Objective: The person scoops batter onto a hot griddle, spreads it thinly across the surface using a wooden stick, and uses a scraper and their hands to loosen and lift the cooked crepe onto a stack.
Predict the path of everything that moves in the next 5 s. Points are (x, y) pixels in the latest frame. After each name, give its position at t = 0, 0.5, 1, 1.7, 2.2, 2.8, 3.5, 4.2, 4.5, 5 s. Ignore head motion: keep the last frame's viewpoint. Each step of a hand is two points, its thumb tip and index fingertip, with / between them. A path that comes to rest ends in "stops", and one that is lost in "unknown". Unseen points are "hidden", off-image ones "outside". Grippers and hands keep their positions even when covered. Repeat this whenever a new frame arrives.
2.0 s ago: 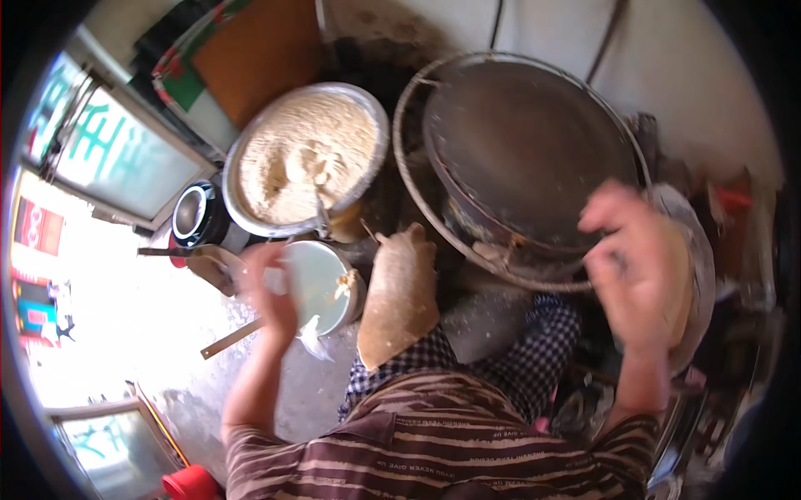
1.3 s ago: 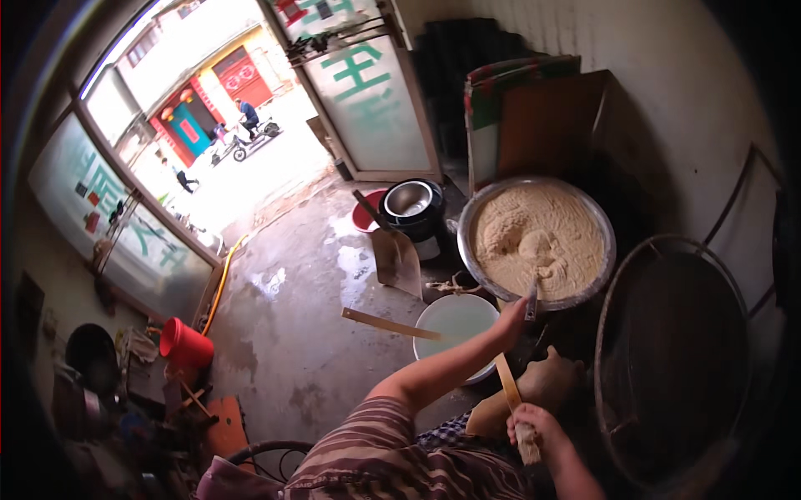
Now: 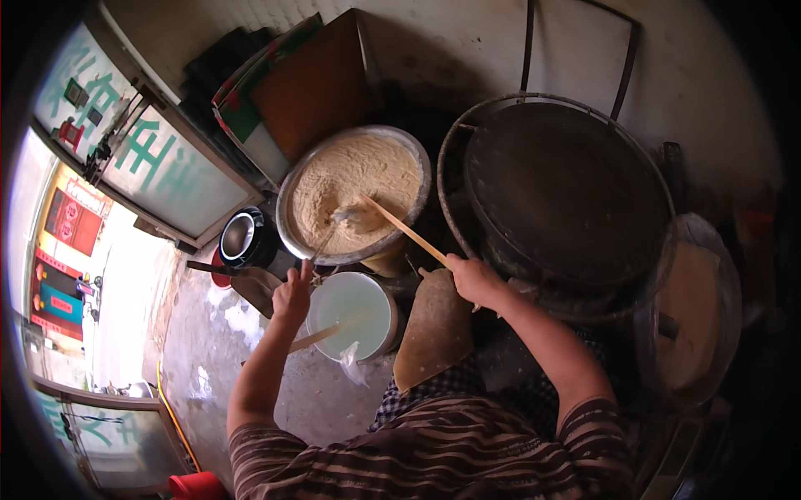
wooden spreader stick with cloth-wrapped handle: (419, 240) (432, 250) (446, 246) (543, 248) (638, 317) (616, 296) (592, 306) (600, 302) (631, 297) (624, 286)
metal ladle: (323, 242) (354, 244) (367, 230) (379, 195) (569, 272) (425, 179) (337, 249) stops
lump of pale dough: (359, 217) (362, 211) (370, 196) (396, 137) (601, 246) (589, 248) (608, 252) (628, 249) (634, 247) (632, 242)
left hand: (301, 286)/(304, 262) (359, 260)/(351, 265) (359, 251)/(366, 247) (351, 248)/(365, 228) (514, 311)/(524, 285) (397, 237)/(400, 216) (433, 263)/(423, 246) (473, 255)/(474, 259) (456, 231)/(460, 239) (470, 256)/(476, 264)
right hand: (460, 269)/(452, 263) (459, 279)/(455, 277) (477, 307)/(474, 291) (551, 336)/(547, 325) (606, 383)/(606, 371) (588, 373)/(594, 366) (590, 372)/(594, 370) (592, 370)/(595, 368) (607, 359)/(611, 359) (599, 346)/(602, 347)

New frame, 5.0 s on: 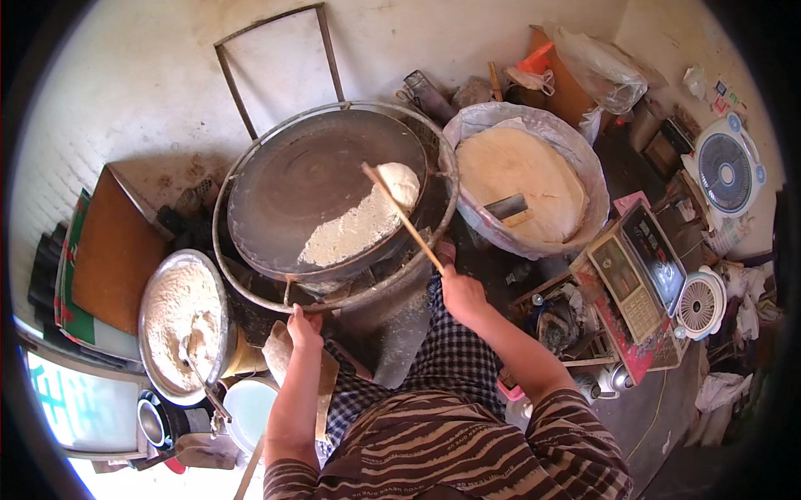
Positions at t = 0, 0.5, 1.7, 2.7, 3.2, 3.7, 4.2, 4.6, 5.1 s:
wooden spreader stick with cloth-wrapped handle: (409, 225) (393, 260) (405, 246) (429, 246) (435, 235) (412, 222) (405, 227) (408, 227) (403, 245)
left hand: (293, 304)/(304, 305) (282, 281)/(274, 271) (345, 303)/(333, 296) (274, 296)/(283, 298) (285, 303)/(300, 306) (257, 294)/(268, 295) (289, 299)/(298, 300) (261, 295)/(272, 296) (280, 298)/(288, 302)
right hand: (447, 281)/(451, 278) (447, 302)/(450, 296) (455, 292)/(458, 288) (482, 292)/(485, 287) (481, 280)/(485, 275) (446, 270)/(448, 271) (445, 280)/(449, 277) (448, 279)/(456, 279) (460, 294)/(464, 291)

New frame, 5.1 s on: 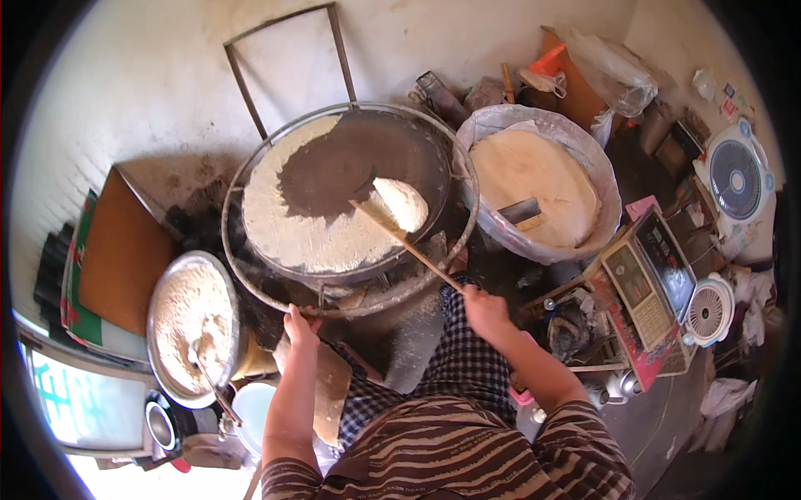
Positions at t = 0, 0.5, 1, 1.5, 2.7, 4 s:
wooden spreader stick with cloth-wrapped handle: (414, 250) (441, 247) (440, 242) (425, 231) (421, 234) (395, 284)
lump of pale dough: (402, 204) (409, 204) (407, 203) (409, 197) (409, 203) (387, 212)
left hand: (290, 304)/(298, 307) (292, 308)/(304, 310) (276, 304)/(285, 307) (302, 306)/(313, 307) (270, 305)/(280, 308) (286, 310)/(295, 312)
right hand: (472, 299)/(475, 295) (488, 292)/(491, 290) (484, 285)/(490, 286) (464, 287)/(470, 285) (459, 290)/(464, 287) (464, 307)/(468, 303)

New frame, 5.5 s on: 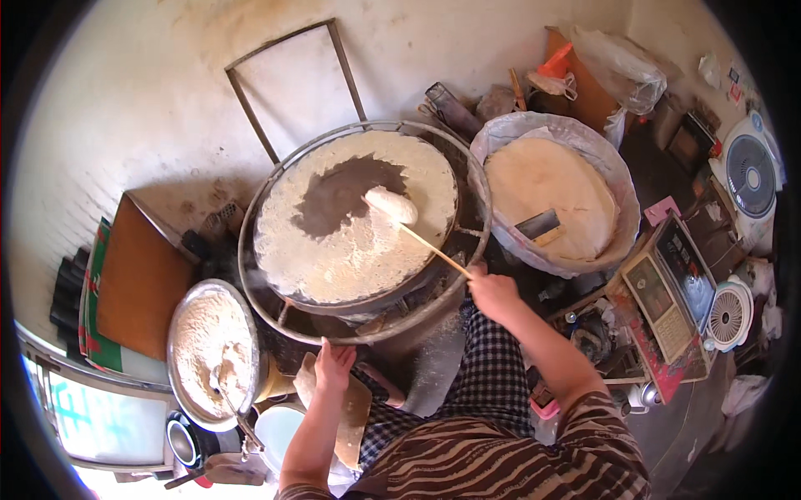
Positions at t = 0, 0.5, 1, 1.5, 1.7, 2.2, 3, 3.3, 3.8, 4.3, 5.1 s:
wooden spreader stick with cloth-wrapped handle: (427, 244) (414, 235) (411, 232) (396, 267) (422, 254) (435, 243) (395, 277) (411, 245) (411, 261) (390, 291) (383, 283)
lump of pale dough: (392, 205) (390, 200) (393, 195) (391, 202) (390, 207) (392, 206) (391, 206) (392, 203) (390, 203) (391, 212) (374, 215)
left hand: (318, 340)/(330, 340) (282, 329)/(293, 330) (318, 336)/(330, 336) (278, 326)/(291, 326) (301, 336)/(315, 335) (293, 330)/(300, 331) (316, 335)/(327, 340) (281, 326)/(292, 330) (341, 339)/(354, 343) (294, 331)/(307, 335) (294, 327)/(303, 331)
right hand: (471, 287)/(476, 283) (465, 283)/(467, 282) (459, 284)/(461, 280) (449, 297)/(450, 291) (482, 286)/(484, 279) (491, 281)/(495, 278) (471, 297)/(472, 294) (457, 294)/(459, 289) (459, 297)/(462, 294) (467, 301)/(471, 298) (462, 301)/(461, 294)

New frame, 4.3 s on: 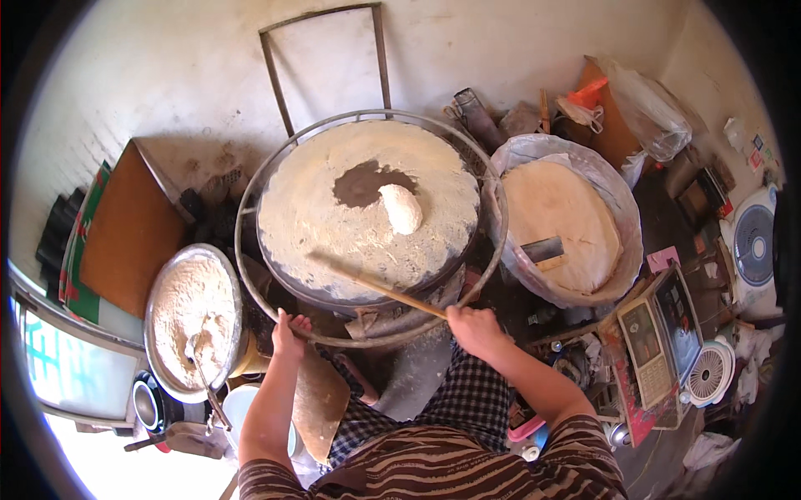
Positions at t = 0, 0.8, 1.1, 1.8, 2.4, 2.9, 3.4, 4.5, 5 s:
wooden spreader stick with cloth-wrapped handle: (386, 289) (380, 279) (418, 239) (413, 230) (420, 234) (411, 233) (412, 250) (398, 244) (338, 294)
metal ladle: (203, 379) (203, 379) (203, 379) (203, 379) (203, 379) (197, 371) (189, 368) (323, 238) (202, 349)
lump of pale dough: (402, 209) (385, 208) (391, 196) (379, 189) (373, 188) (378, 184) (381, 192) (317, 207) (194, 330)
left hand: (279, 311)/(291, 317) (279, 307)/(287, 313) (337, 326)/(348, 331) (352, 321)/(328, 295) (257, 343)/(235, 318) (220, 409)/(204, 391) (218, 389)/(207, 383) (323, 245)/(323, 242) (200, 347)/(205, 355)
right hand: (462, 313)/(466, 311) (457, 312)/(457, 305) (470, 292)/(472, 287) (465, 278)/(467, 276) (471, 278)/(473, 275) (459, 281)/(461, 278) (453, 297)/(458, 294) (434, 299)/(439, 300) (386, 327)/(394, 326)

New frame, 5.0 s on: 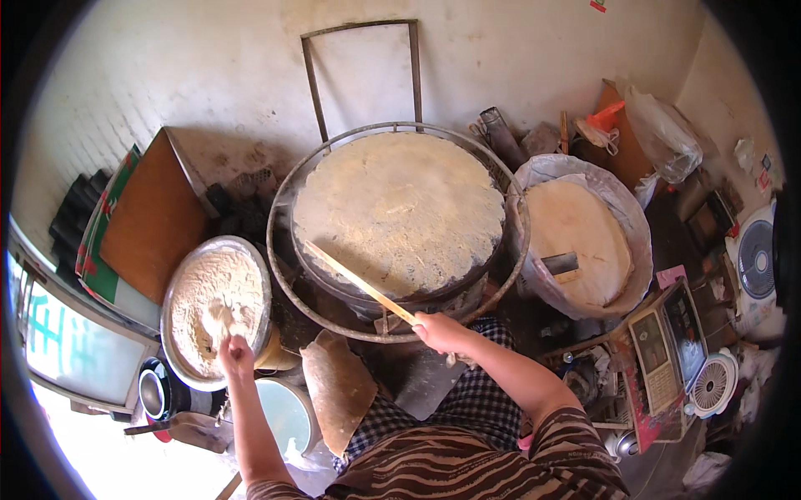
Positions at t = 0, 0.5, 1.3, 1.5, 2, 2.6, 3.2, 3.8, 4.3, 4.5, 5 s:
wooden spreader stick with cloth-wrapped handle: (372, 291) (412, 312) (452, 298) (437, 296) (468, 242) (481, 254) (439, 278) (334, 317) (302, 426) (275, 430) (275, 430)
flat wooden scraper stick: (233, 485) (233, 485) (233, 485) (233, 485) (233, 485) (233, 485) (233, 485) (233, 485) (221, 486) (190, 475) (263, 442)
left hand: (223, 335)/(228, 342) (300, 325)/(310, 324) (383, 341)/(392, 346) (372, 364)/(364, 351) (386, 396)/(370, 383) (361, 376)/(343, 350) (357, 387)/(325, 360) (336, 433)/(341, 432) (230, 481)/(232, 494) (228, 445)/(229, 441) (329, 397)/(324, 388)
right hand: (416, 325)/(422, 325) (458, 357)/(463, 358) (475, 352)/(477, 323) (467, 346)/(465, 312) (501, 299)/(485, 271) (497, 317)/(489, 280) (502, 329)/(473, 302) (398, 362)/(373, 328) (317, 405)/(318, 414) (318, 404)/(315, 399) (367, 360)/(362, 362)

